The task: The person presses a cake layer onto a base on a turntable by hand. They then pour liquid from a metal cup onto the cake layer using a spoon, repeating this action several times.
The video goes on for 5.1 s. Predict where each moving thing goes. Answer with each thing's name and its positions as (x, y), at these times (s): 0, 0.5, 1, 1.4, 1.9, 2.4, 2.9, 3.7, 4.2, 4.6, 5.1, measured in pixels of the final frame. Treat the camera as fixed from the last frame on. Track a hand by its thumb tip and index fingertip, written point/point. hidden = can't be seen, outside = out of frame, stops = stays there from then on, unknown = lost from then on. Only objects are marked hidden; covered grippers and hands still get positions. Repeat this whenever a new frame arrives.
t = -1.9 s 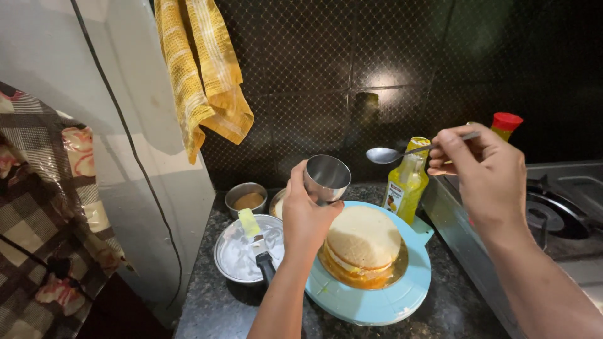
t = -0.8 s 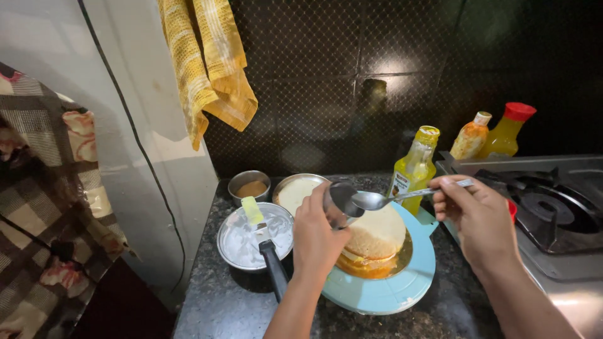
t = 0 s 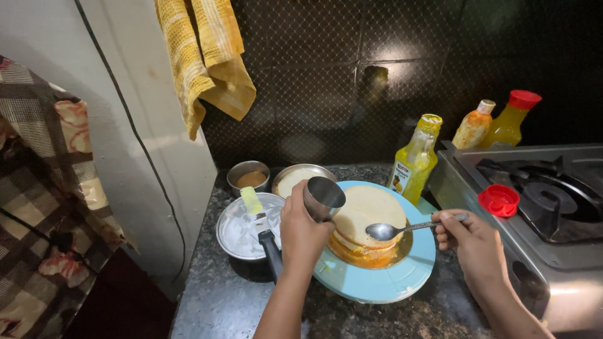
metal spoon: (412, 227) (405, 229) (396, 227) (393, 228) (400, 231) (416, 235) (429, 229) (405, 210) (387, 210) (388, 219) (396, 213)
left hand: (330, 224)/(306, 180) (334, 224)/(310, 180) (337, 225)/(312, 180) (339, 226)/(312, 181) (338, 225)/(313, 181) (339, 225)/(314, 181) (342, 225)/(315, 181) (336, 225)/(310, 181) (329, 221)/(301, 180) stops
right hand: (446, 215)/(436, 218) (439, 215)/(428, 221) (429, 213)/(419, 218) (424, 213)/(414, 219) (430, 216)/(420, 222) (446, 217)/(437, 222) (462, 212)/(452, 216) (435, 199)/(428, 201) (413, 199)/(404, 201) (416, 206)/(406, 210) (425, 204)/(417, 205)

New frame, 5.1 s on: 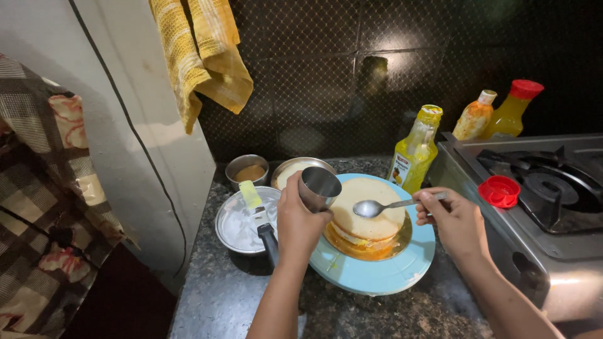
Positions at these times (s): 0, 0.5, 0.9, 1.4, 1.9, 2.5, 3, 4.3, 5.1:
steel cup: (318, 189) (319, 191) (331, 191) (351, 193) (325, 193) (324, 193) (324, 193) (351, 195) (329, 194)
metal spoon: (396, 204) (397, 200) (393, 179) (379, 194) (412, 202) (418, 202) (424, 208) (374, 199) (421, 205)
left hand: (329, 214)/(302, 172) (329, 214)/(302, 173) (337, 213)/(316, 171) (349, 215)/(336, 173) (329, 215)/(309, 174) (328, 218)/(308, 175) (328, 217)/(308, 175) (350, 217)/(336, 175) (331, 218)/(313, 177)
right hand: (425, 195)/(416, 196) (424, 196)/(417, 195) (431, 174)/(420, 173) (400, 184)/(390, 186) (447, 193)/(436, 193) (447, 194)/(439, 195) (454, 200)/(447, 201) (387, 189)/(379, 191) (455, 198)/(446, 198)

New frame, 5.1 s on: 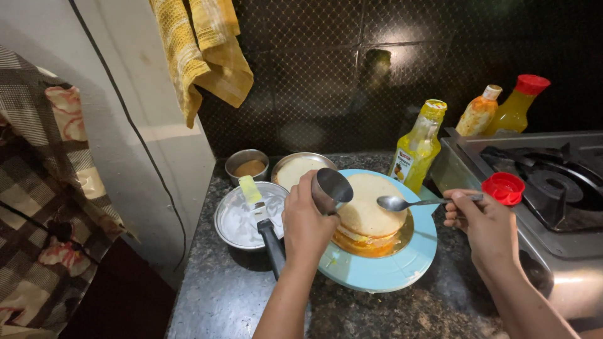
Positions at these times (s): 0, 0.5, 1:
metal spoon: (424, 202) (437, 200) (430, 192)

